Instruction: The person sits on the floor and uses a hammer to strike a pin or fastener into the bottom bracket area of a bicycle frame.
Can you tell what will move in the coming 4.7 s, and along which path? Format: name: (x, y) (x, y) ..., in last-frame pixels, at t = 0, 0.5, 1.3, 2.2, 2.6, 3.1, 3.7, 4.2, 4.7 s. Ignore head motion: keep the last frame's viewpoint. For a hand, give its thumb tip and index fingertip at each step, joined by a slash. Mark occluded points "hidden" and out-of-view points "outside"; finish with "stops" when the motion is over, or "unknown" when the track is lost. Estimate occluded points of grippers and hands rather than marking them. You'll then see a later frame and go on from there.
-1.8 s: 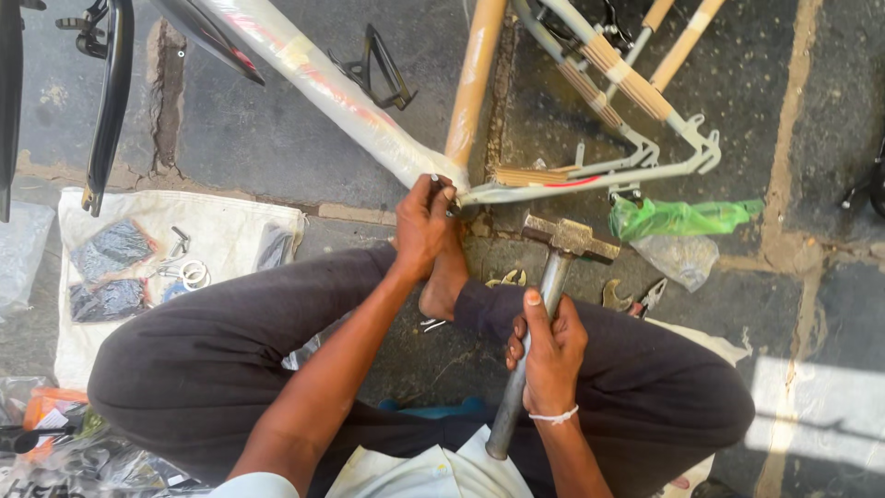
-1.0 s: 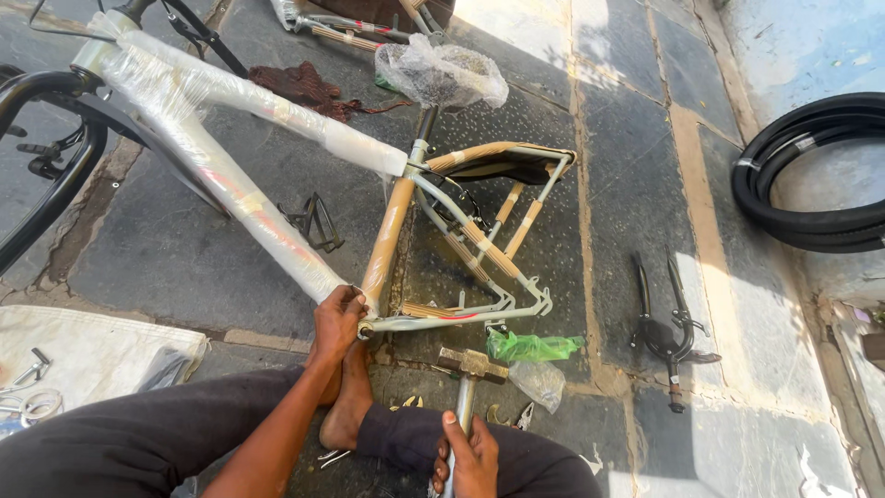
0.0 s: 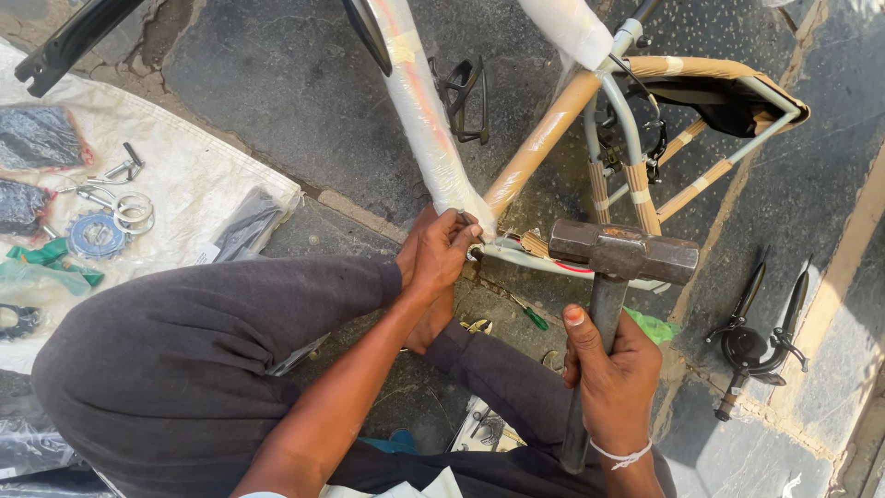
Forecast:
steel sledge hammer: (607, 297) (610, 301) (576, 221) (593, 135) (623, 89) (601, 127) (683, 20) (635, 97) (632, 87)
thin metal pin punch: (463, 221) (464, 216) (499, 211) (516, 190) (526, 174) (540, 164) (547, 163) (546, 165) (551, 158)
left hand: (478, 226)/(476, 225) (481, 218)/(480, 215) (503, 221)/(499, 217) (518, 202)/(517, 198) (531, 186)/(526, 184) (541, 176)/(540, 173) (548, 170)/(547, 168) (542, 177)/(546, 174) (548, 168)/(551, 164)
right hand: (575, 310)/(571, 335) (581, 316)/(578, 338) (560, 253)/(590, 232) (578, 150)/(601, 110) (612, 112)/(633, 81) (595, 144)/(610, 126) (670, 51)/(686, 28) (636, 129)/(649, 95) (627, 122)/(636, 96)

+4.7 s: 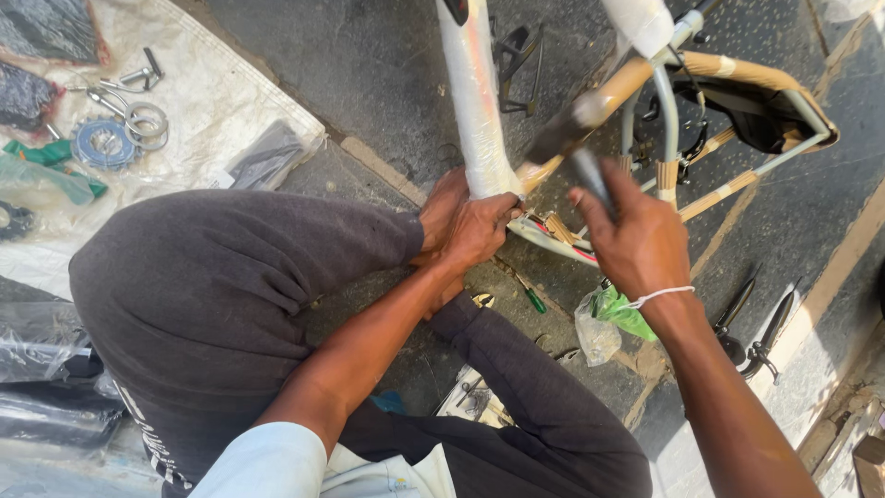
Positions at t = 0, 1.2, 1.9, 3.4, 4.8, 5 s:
steel sledge hammer: (588, 169) (608, 167) (557, 211) (629, 192) (570, 246) (614, 227)
thin metal pin punch: (516, 203) (513, 208) hidden (509, 220) hidden (510, 227)
left hand: (511, 213)/(514, 209) (507, 219)/(508, 218) (498, 226)/(503, 221) (492, 234)/(503, 226) stops
right hand: (575, 203)/(592, 175) (589, 192)/(612, 163) (555, 226)/(571, 202) (612, 207)/(634, 190) (567, 244)/(592, 223) (606, 252)/(624, 232)

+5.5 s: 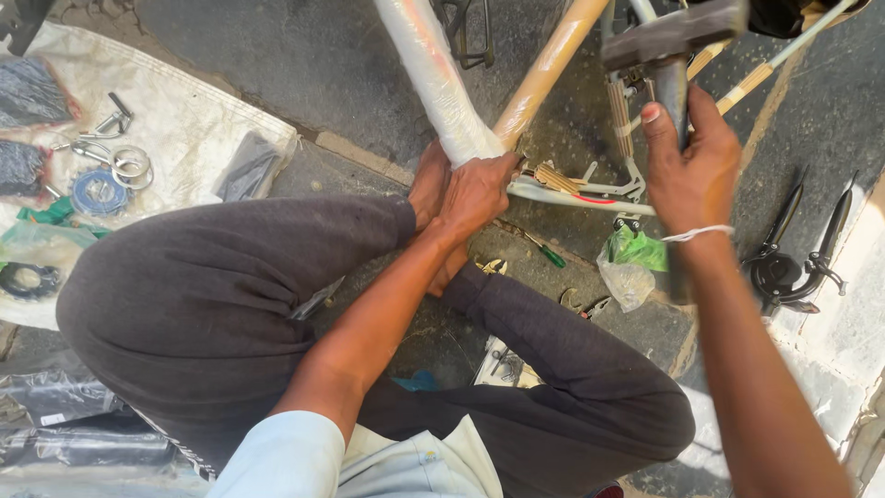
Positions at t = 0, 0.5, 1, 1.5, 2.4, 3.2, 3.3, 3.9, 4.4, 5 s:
steel sledge hammer: (671, 94) (660, 226) (555, 349) (586, 414) (511, 383) (508, 322) (501, 312) (495, 301) (482, 292) (515, 310)
thin metal pin punch: (516, 160) (493, 141) (495, 173) (482, 220) (470, 267) (474, 262) (474, 263) (473, 263) (474, 256) (479, 263)
left hand: (502, 176)/(509, 166) (500, 142)/(504, 139) (503, 182)/(497, 159) (477, 242)/(476, 233) (457, 270)/(459, 256) (444, 265)/(454, 256) (446, 266)/(455, 257) (454, 269)/(466, 253) (462, 260)/(469, 251) (470, 256)/(469, 250)
right hand: (637, 121)/(653, 113) (665, 240)/(638, 238) (553, 357)/(533, 341) (587, 429)/(562, 401) (508, 384)/(494, 382) (493, 320)/(490, 333) (491, 306)/(491, 321) (492, 295)/(515, 293) (468, 292)/(482, 293) (508, 304)/(497, 309)

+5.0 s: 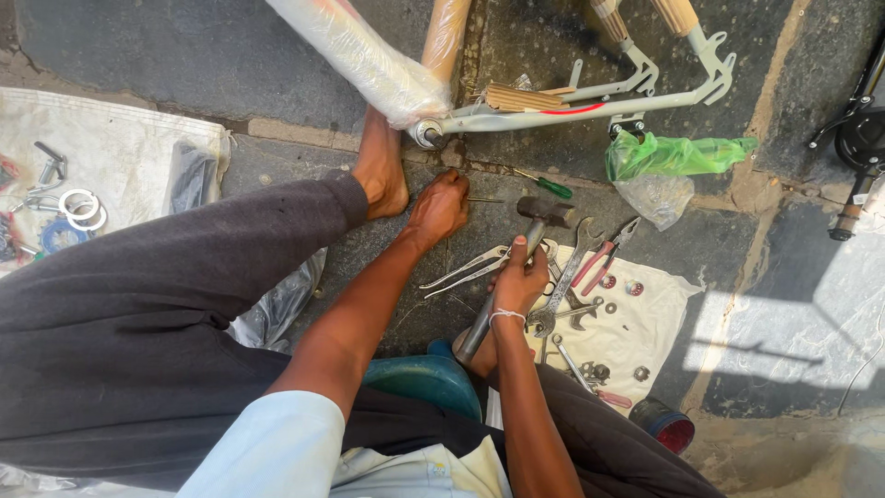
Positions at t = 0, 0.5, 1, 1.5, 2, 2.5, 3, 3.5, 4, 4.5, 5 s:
steel sledge hammer: (531, 242) (515, 248) (504, 242) (522, 257) (517, 258) (503, 275) (505, 273) (462, 267) (420, 266) (413, 275) (409, 278)
thin metal pin punch: (481, 201) (480, 206) (475, 209) (479, 212) (480, 215) (500, 198) (526, 176) hidden hidden hidden hidden
wrapped bicycle frame: (449, 17) (449, 17) (449, 17) (449, 17) (449, 17) (449, 17) (449, 17) (449, 17) (449, 17) (562, 59) (542, 39)
left hand: (469, 195)/(467, 189) (467, 206)/(468, 197) (461, 211)/(467, 196) (461, 216)/(463, 209) (461, 224)/(465, 213) (463, 214)/(467, 202) (527, 183)/(524, 172) (355, 187)/(362, 181) (421, 127)/(431, 102) (400, 126)/(418, 118) (383, 113)/(392, 96)
right hand: (521, 238)/(513, 246) (502, 244)/(502, 250) (498, 246)/(510, 253) (509, 253)/(509, 257) (504, 254)/(505, 259) (509, 260)/(501, 273) (514, 252)/(494, 258) (464, 254)/(451, 264) (417, 261)/(404, 266) (406, 274)/(395, 275) (396, 280)/(389, 277)

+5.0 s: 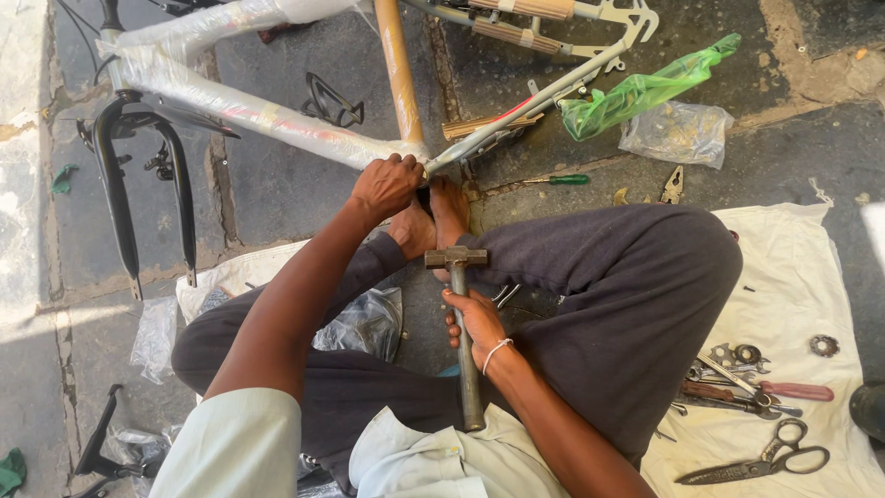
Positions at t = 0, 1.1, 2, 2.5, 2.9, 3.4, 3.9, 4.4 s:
wrapped bicycle frame: (397, 62) (400, 67) (404, 74) (405, 78) (406, 80) (405, 78) (401, 74) (403, 65)
left hand: (408, 181)/(411, 168) (426, 186)/(415, 169) (414, 184)/(426, 174) (415, 184)/(408, 178) (414, 185)/(411, 178) (420, 181)/(419, 171) (421, 172)/(418, 163) (434, 168)/(426, 159)
right hand: (445, 292)/(444, 295) (442, 298)/(445, 303) (435, 306)/(438, 310) (436, 306)/(438, 311) (438, 307)/(441, 311) (443, 311)/(445, 315) (436, 314)/(439, 318) (443, 306)/(445, 311)

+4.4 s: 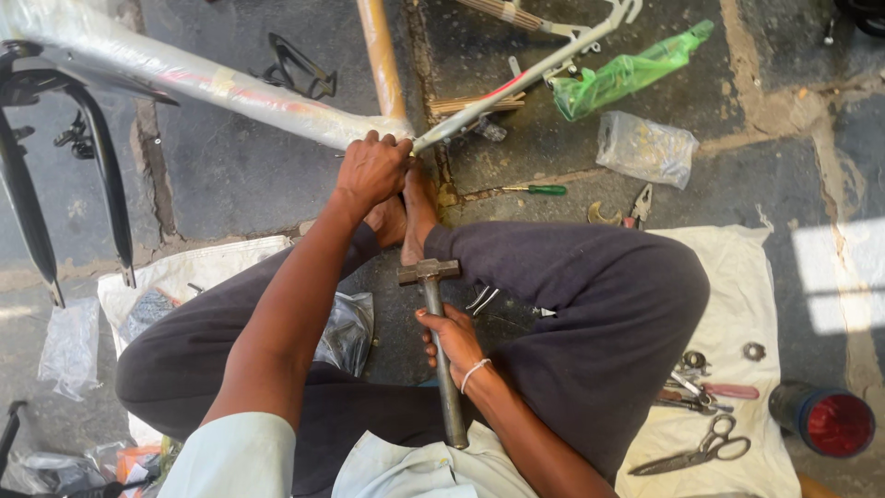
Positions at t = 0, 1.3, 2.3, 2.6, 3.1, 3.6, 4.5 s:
steel sledge hammer: (433, 304) (449, 250) (420, 116) (415, 112) (417, 109) (391, 126) (390, 116)
thin metal pin punch: hidden (357, 161) (401, 139) (400, 137) (408, 141) (419, 147) (420, 145)
wrapped bicycle frame: (380, 48) (371, 16) stops
left hand: (408, 164)/(400, 154) (320, 149)/(344, 140) (406, 139)/(399, 134) (406, 139)/(402, 134) (414, 137)/(409, 138) (423, 141)/(422, 151) (421, 141)/(416, 137)
right hand: (418, 314)/(419, 318) (436, 273)/(438, 272) (402, 152)/(435, 156) (399, 147)/(435, 150) (403, 145)/(442, 144) (387, 146)/(389, 103) (410, 133)/(391, 100)

